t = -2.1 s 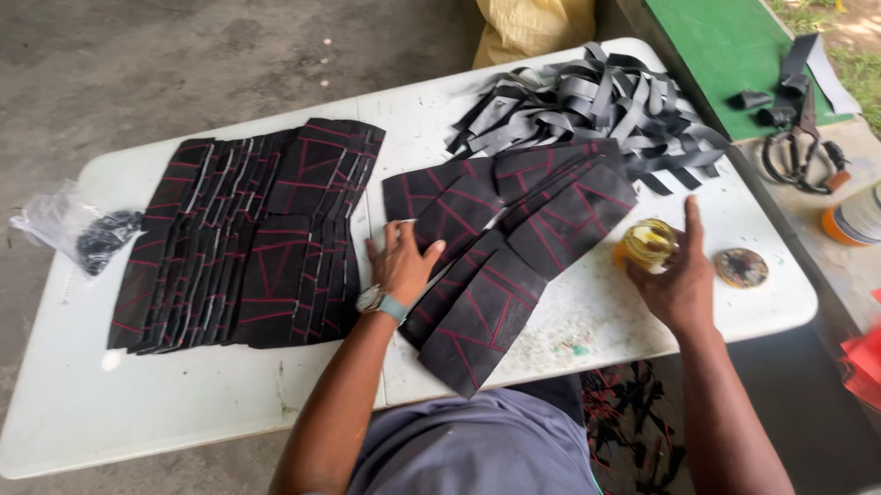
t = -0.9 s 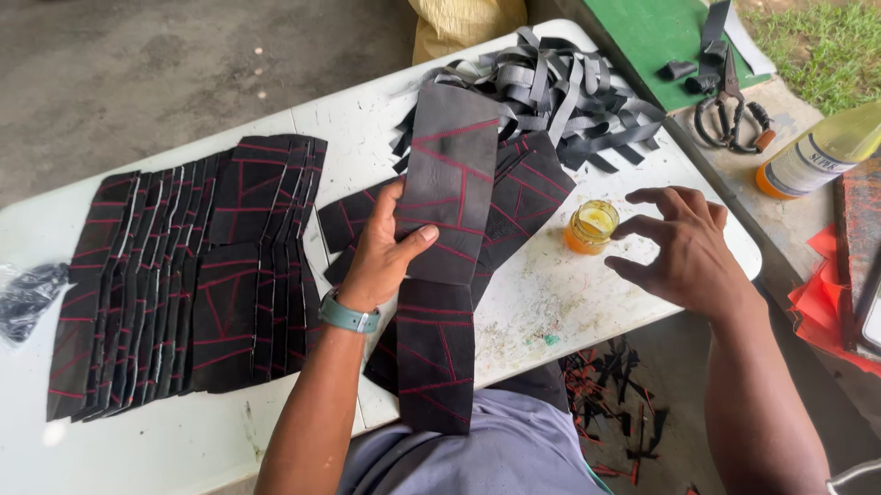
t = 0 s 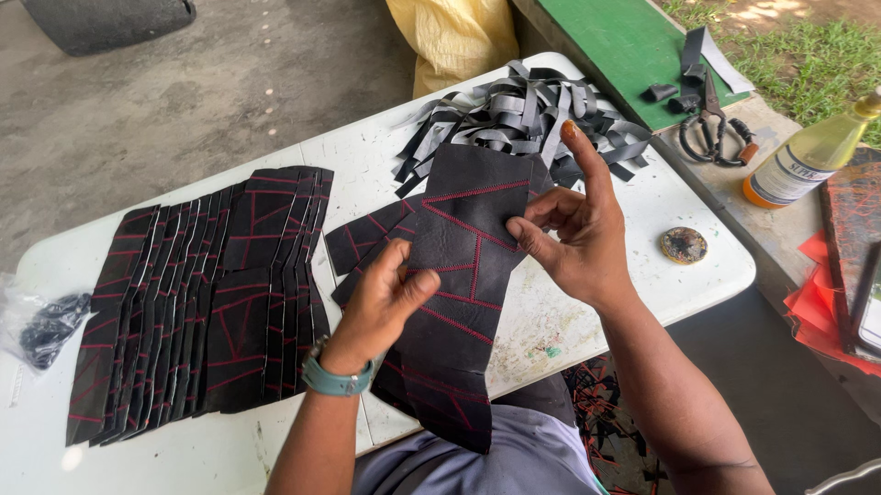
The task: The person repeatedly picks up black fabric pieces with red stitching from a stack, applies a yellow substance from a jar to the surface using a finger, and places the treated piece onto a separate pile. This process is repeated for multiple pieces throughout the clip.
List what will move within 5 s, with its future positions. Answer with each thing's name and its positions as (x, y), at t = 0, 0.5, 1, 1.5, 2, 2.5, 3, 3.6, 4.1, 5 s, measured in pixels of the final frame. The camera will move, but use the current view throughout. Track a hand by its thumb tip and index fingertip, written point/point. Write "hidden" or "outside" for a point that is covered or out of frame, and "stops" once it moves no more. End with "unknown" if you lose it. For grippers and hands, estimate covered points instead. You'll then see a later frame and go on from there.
black piece with red stitching: (447, 337) (433, 355) (435, 360) (438, 349) (441, 334) (442, 319) (439, 283) (416, 289) (409, 285) (410, 280)
left hand: (436, 277)/(435, 254) (439, 273)/(419, 203) (439, 279)/(422, 210) (434, 268)/(413, 203) (432, 259)/(411, 199) (432, 248)/(407, 193) (432, 335)/(429, 308) (424, 342)/(413, 313) (414, 346)/(399, 307) (422, 342)/(403, 304)
right hand: (511, 227)/(571, 131) (583, 274)/(546, 188) (556, 270)/(530, 197) (532, 318)/(506, 269) (511, 369)/(470, 337) (512, 385)/(492, 353) (479, 324)/(513, 259) (591, 262)/(592, 239) (552, 271)/(562, 238) (481, 346)/(446, 285)

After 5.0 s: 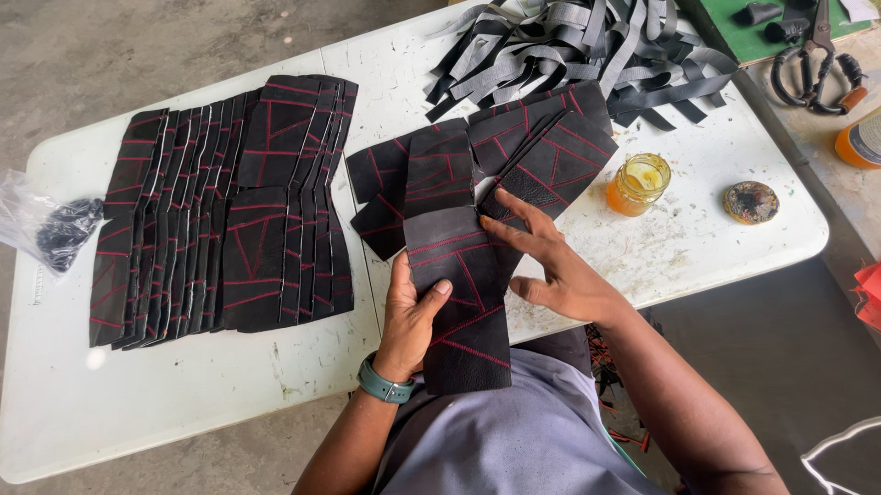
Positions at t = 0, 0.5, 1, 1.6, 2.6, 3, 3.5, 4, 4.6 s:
black piece with red stitching: (440, 213) (430, 188) (435, 215) (439, 206) (440, 198) (441, 187) (435, 179) (438, 178) (418, 172)
left hand: (450, 281)/(432, 239) (443, 252)/(421, 209) (444, 287)/(436, 245) (452, 291)/(436, 241) (452, 285)/(436, 236) (455, 274)/(434, 222) (451, 264)/(425, 209) (454, 261)/(426, 204) (428, 244)/(408, 182)
right hand: (516, 292)/(482, 222) (549, 315)/(524, 264) (628, 218)/(640, 188) (634, 294)/(591, 223) (549, 310)/(505, 274) (555, 347)/(512, 295) (554, 352)/(512, 320) (551, 370)/(510, 336) (550, 299)/(538, 246)

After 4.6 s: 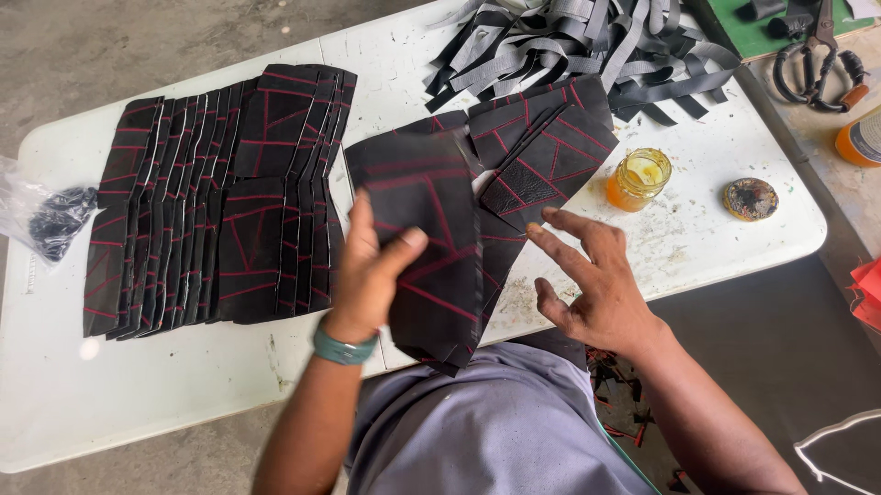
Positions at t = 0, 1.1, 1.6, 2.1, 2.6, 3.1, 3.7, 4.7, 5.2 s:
black piece with red stitching: (410, 158) (167, 87) (225, 176) (246, 176) stops
black piece with red stitching: (502, 223) (502, 223) (502, 223) (502, 223) (502, 223) (514, 204) (511, 217) (473, 277) (472, 274)
left hand: (422, 232)/(402, 169) (159, 121)/(125, 87) (218, 225)/(195, 195) (292, 202)/(259, 169) (537, 197)/(500, 159) (550, 201)/(515, 155) (536, 174)/(515, 142) (464, 204)/(459, 127) (465, 203)/(461, 125)
right hand: (545, 286)/(532, 232) (568, 279)/(589, 199) (567, 282)/(582, 209) (659, 211)/(665, 164) (630, 207)/(632, 180) (655, 219)/(654, 178) (665, 226)/(665, 194) (684, 194)/(619, 74) (602, 193)/(594, 83)

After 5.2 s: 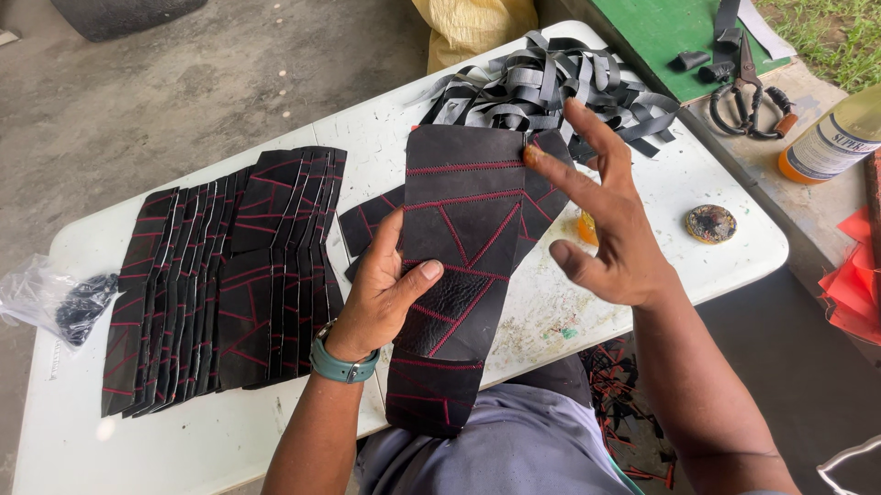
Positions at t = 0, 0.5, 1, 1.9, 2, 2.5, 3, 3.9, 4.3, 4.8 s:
black piece with red stitching: (443, 330) (437, 320) (433, 310) (442, 279) (437, 263) (441, 274) (437, 273) (434, 262) (429, 258) (419, 244)
left hand: (440, 265)/(431, 199) (426, 254)/(411, 193) (428, 246)/(411, 187) (431, 211)/(413, 168) (417, 213)/(401, 192) (449, 336)/(448, 309) (453, 337)/(440, 297) (448, 326)/(430, 286) (446, 320)/(428, 282) (440, 307)/(421, 268)
right hand: (552, 249)/(532, 159) (527, 335)/(502, 290) (512, 353)/(479, 290) (477, 358)/(507, 270) (474, 337)/(506, 258) (498, 313)/(505, 247) (614, 236)/(613, 222) (512, 319)/(471, 258) (511, 335)/(470, 265) (535, 378)/(491, 320)

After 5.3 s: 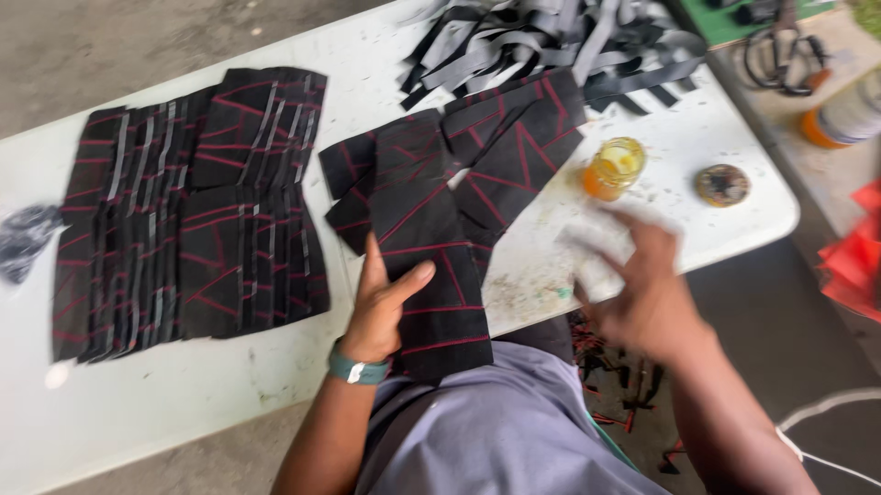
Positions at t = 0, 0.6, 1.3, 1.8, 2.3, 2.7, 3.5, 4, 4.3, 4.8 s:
black piece with red stitching: (412, 186) (404, 197) (419, 173) (407, 168) (412, 169) (370, 177) (45, 83) (171, 192) (192, 206) (203, 190)
left hand: (427, 271)/(402, 213) (439, 302)/(422, 250) (453, 285)/(436, 230) (446, 275)/(429, 222) (448, 272)/(429, 221) (419, 279)/(398, 204) (51, 102)/outside (162, 245)/(153, 222) (196, 259)/(172, 236) (498, 193)/(474, 157)
right hand: (573, 288)/(570, 237) (596, 199)/(601, 171) (552, 317)/(502, 264) (554, 371)/(520, 349) (567, 379)/(530, 347) (603, 378)/(563, 348) (577, 333)/(561, 271) (572, 326)/(557, 261) (596, 282)/(596, 229) (617, 199)/(621, 169)

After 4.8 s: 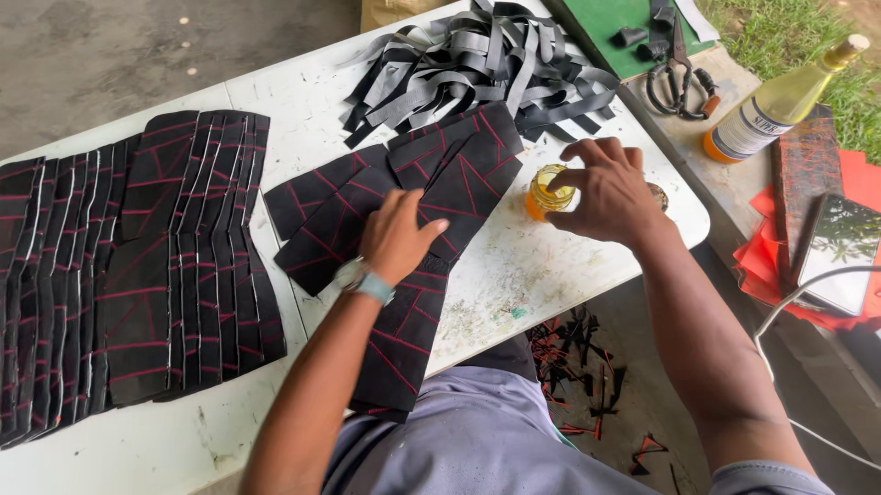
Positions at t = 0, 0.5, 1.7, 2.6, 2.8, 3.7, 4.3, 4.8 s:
black piece with red stitching: (429, 254) (431, 257) (393, 317) (391, 314) (388, 307) (401, 237) (397, 242) (385, 237)
left hand: (443, 223)/(417, 189) (457, 209)/(431, 187) (392, 252)/(374, 174) (390, 239)/(360, 160) (386, 232)/(350, 151) (362, 222)/(333, 208) (403, 298)/(396, 269) (393, 303)/(370, 255)
right hand: (552, 221)/(553, 194) (568, 228)/(565, 194) (538, 236)/(502, 145) (489, 321)/(451, 261) (481, 339)/(432, 312) (426, 307)/(458, 232) (553, 213)/(553, 191) (550, 202)/(557, 173)

